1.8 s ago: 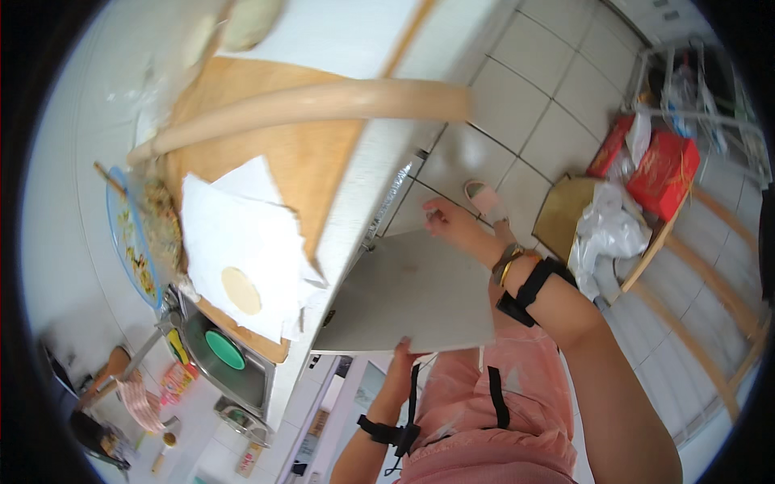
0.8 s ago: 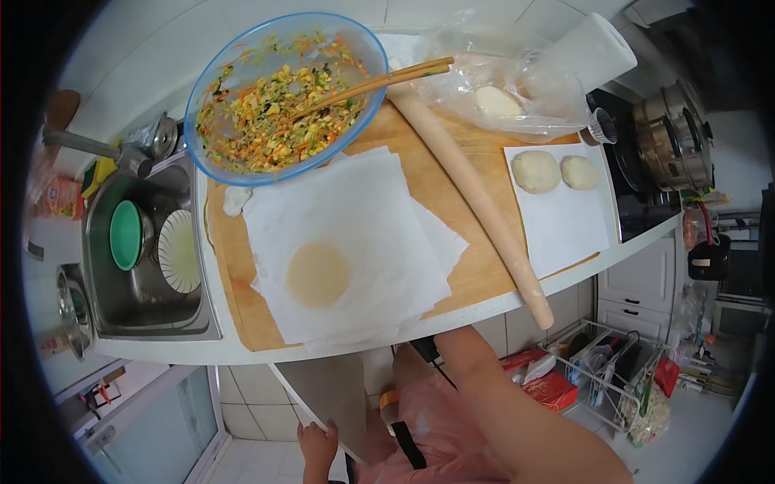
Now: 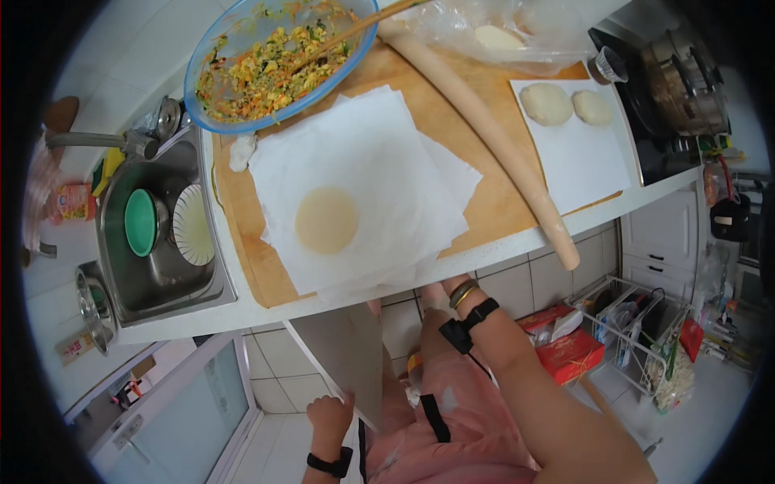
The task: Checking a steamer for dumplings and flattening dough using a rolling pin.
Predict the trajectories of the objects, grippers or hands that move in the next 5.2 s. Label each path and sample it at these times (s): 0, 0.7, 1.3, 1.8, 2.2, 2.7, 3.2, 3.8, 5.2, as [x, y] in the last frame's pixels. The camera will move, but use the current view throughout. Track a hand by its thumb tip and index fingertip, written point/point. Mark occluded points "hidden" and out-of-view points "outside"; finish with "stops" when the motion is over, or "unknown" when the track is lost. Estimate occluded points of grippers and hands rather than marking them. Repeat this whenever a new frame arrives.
white cabinet door: [345, 353] [320, 347] [320, 347] [320, 347] [320, 347] [320, 347] [320, 347] [320, 347] [379, 295]
black-striped white plate: hidden [389, 308] [397, 367] [399, 358] [379, 365] [360, 339] hidden hidden hidden
white plate with dark rim: hidden hidden hidden hidden hidden [471, 322] [488, 348] [509, 361] [595, 316]
left hand: [348, 394]/[338, 409] [372, 317]/[375, 324] [378, 395]/[390, 399] [378, 390]/[384, 389] [358, 396]/[365, 395] [346, 371]/[352, 370] [369, 260]/[378, 263] [370, 224]/[373, 219] [476, 355]/[469, 362]
right hand: [427, 242]/[428, 234] [426, 280]/[423, 270] [450, 218]/[440, 217] [453, 220]/[444, 219] [443, 255]/[434, 255] [504, 341]/[496, 342] [517, 371]/[509, 373] [538, 385]/[530, 384] [613, 344]/[608, 343]

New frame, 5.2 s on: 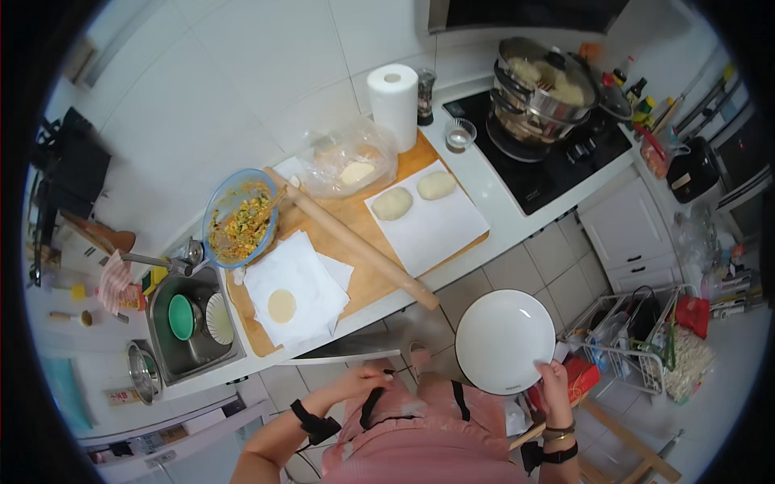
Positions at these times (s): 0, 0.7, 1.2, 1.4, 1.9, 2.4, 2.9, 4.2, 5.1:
white plate with dark rim: [505, 341] [397, 300] [347, 299] [349, 300] [355, 296] [353, 293] [349, 276] [323, 266] [323, 266]
wooden rolling pin: [349, 237] [349, 237] [328, 221] [333, 223] [331, 211] [332, 207] [325, 204] [354, 226] [354, 226]
left hand: [388, 383]/[391, 390] [338, 330]/[358, 340] [313, 319]/[327, 317] [319, 324]/[331, 319] [326, 319]/[338, 316] [321, 312]/[335, 312] [322, 298]/[337, 296] [382, 264]/[384, 300] [439, 310]/[462, 338]
right hand: [536, 361]/[530, 362] [435, 300]/[431, 304] [398, 281]/[405, 263] [403, 286]/[403, 262] [412, 279]/[410, 255] [411, 269]/[409, 245] [404, 258]/[402, 234] [625, 141]/[625, 127] [544, 69]/[548, 60]

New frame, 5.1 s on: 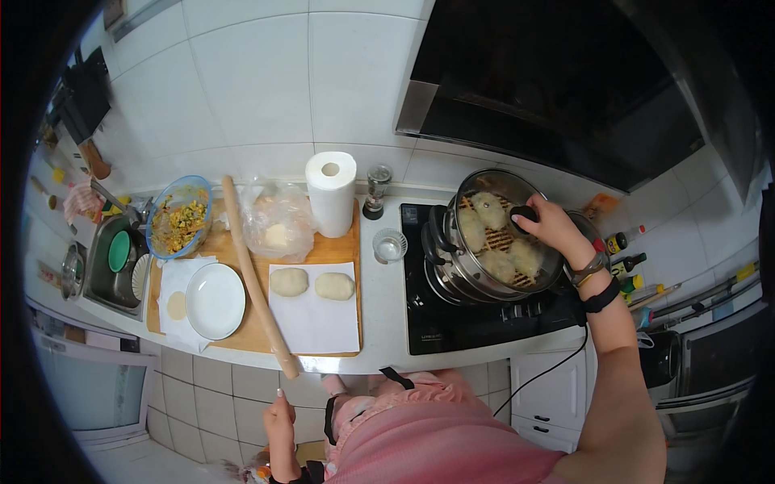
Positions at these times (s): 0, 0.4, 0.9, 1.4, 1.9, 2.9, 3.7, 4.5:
glass lid with black knob: [510, 227] [516, 227] [530, 232] [281, 301] [91, 246] [119, 227] [71, 288] [84, 271]
left hand: [277, 390]/[285, 421] [282, 384]/[287, 413] [277, 383]/[284, 411] [198, 404]/[209, 428] [146, 436]/[157, 454] [89, 353]/[93, 370] [88, 363]/[91, 379] [102, 435]/[109, 443]
right hand: [516, 219]/[531, 209] [525, 215]/[538, 208] [554, 215]/[563, 209] [323, 267]/[337, 248] [83, 234]/[94, 230] [120, 232]/[123, 223] [64, 282]/[68, 270] [78, 273]/[78, 262]

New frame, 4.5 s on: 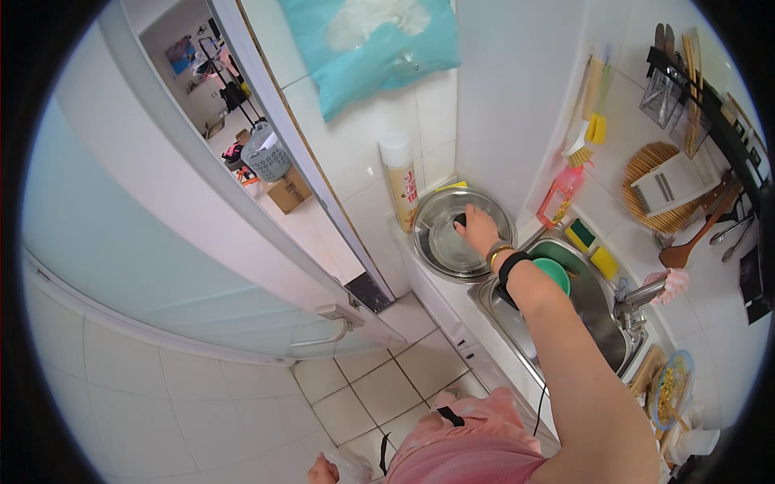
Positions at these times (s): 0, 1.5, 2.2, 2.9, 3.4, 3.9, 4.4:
glass lid with black knob: [460, 230] [480, 242] stops
left hand: [316, 453]/[328, 474] outside [668, 473]/[652, 483] unknown
right hand: [454, 226]/[467, 214] outside unknown

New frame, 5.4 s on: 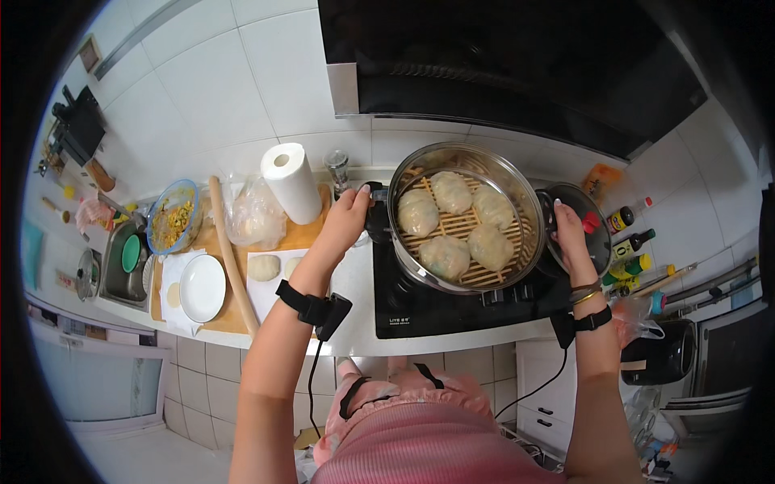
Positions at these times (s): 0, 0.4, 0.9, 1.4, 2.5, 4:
steel steamer tier with dumplings: [466, 218] [469, 248] [480, 317] [462, 339] [211, 286] [219, 290]
left hand: [366, 187]/[367, 205] [373, 205]/[372, 224] [390, 264]/[384, 275] [347, 300]/[350, 306] [178, 260]/[186, 267] [175, 266]/[186, 261]
right hand: [557, 199]/[547, 208] [567, 238]/[557, 244] [588, 318]/[575, 320] [598, 324]/[591, 315] [286, 311]/[294, 305] [290, 329]/[299, 321]

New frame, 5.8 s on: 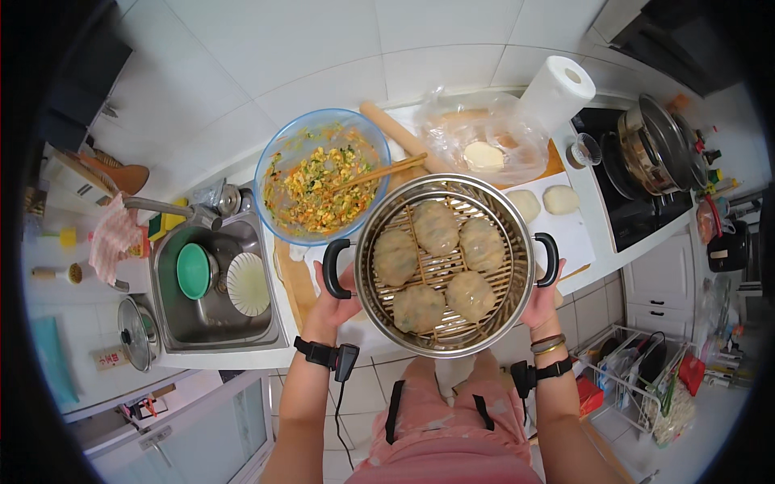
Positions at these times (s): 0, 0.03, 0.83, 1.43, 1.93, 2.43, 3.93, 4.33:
steel steamer tier with dumplings: [444, 265] [444, 265] [452, 285] [410, 356] [465, 333] [472, 329] [373, 454] [319, 479]
left hand: [308, 261]/[372, 253] [309, 261]/[373, 253] [302, 292]/[369, 277] [267, 432]/[327, 369] [358, 457]/[386, 370] [388, 456]/[392, 371] outside/[368, 479] outside

